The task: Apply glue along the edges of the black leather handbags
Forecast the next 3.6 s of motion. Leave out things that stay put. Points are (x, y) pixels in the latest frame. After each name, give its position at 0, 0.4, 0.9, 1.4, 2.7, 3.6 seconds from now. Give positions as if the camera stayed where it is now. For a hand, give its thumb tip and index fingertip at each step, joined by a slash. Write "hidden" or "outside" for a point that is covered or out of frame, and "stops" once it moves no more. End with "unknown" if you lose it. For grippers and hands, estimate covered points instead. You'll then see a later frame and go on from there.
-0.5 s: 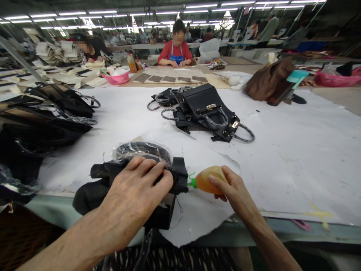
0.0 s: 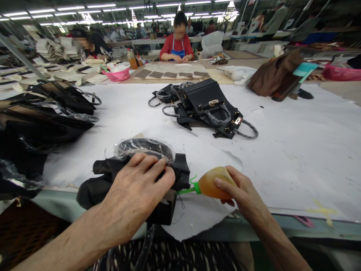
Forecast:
amber glue squeeze bottle with green nozzle: (214, 183) (216, 189) (215, 195) (211, 177) (219, 204) (220, 209)
right hand: (215, 177)/(218, 181) (217, 183)/(220, 187) (218, 190)/(221, 193) (210, 174)/(219, 179) (221, 192)/(214, 199) (221, 197)/(216, 206)

